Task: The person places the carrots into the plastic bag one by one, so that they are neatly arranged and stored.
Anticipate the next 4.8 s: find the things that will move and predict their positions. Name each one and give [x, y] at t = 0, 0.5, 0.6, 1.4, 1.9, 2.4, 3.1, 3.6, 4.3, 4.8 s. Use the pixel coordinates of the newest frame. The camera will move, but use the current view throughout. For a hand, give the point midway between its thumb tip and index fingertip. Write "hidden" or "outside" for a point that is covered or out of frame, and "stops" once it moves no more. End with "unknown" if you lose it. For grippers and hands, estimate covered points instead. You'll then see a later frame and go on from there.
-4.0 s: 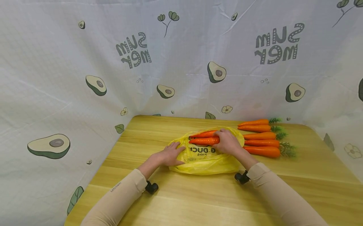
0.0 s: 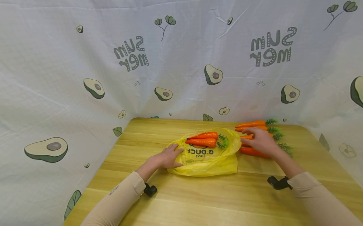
right hand: [248, 137] [257, 139] [259, 139] [266, 144] [271, 147] [271, 147] [276, 151] stops

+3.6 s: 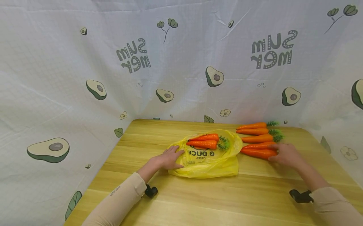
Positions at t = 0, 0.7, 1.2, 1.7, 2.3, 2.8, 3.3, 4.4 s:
orange carrot: [260, 154] [260, 154] [261, 153] [262, 152] [261, 149] [261, 146] [261, 138] [246, 132]
right hand: [277, 154] [277, 156] [277, 156] [276, 155] [276, 154] [275, 149] [278, 142] [262, 135]

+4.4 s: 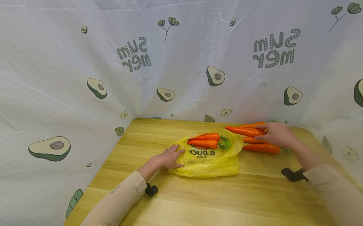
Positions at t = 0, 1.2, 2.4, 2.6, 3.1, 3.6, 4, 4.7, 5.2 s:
orange carrot: [247, 132] [220, 137] [204, 144] [204, 146] [203, 149] stops
right hand: [263, 135] [235, 138] [218, 146] [217, 147] [217, 149] [221, 153] stops

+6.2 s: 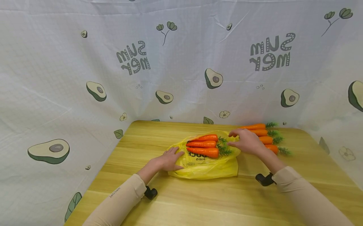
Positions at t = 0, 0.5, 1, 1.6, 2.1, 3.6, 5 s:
orange carrot: [270, 149] [270, 149] [270, 149] [270, 149] [270, 149] [260, 150] [257, 140]
right hand: [235, 142] [244, 139] [253, 139] [261, 141] [263, 144] [275, 151] [271, 143]

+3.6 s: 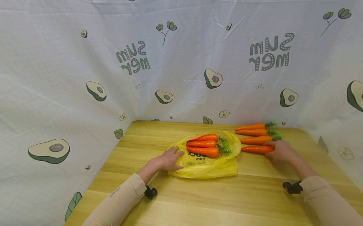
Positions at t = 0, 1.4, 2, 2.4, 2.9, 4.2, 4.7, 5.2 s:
orange carrot: [259, 149] [256, 140] [254, 132] [249, 131] [238, 132] [212, 141] [207, 145] [203, 150]
right hand: [274, 151] [271, 142] [269, 135] [264, 135] [249, 136] [227, 143] [221, 147] [216, 151]

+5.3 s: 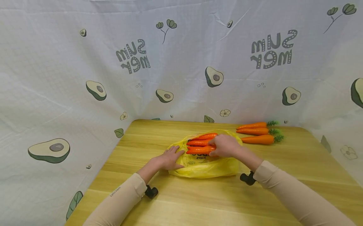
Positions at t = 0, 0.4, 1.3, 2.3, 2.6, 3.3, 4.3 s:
orange carrot: [202, 151] [202, 153] [203, 159] stops
right hand: [216, 151] [215, 154] [218, 162] [218, 154] [221, 148] [235, 138] [248, 133]

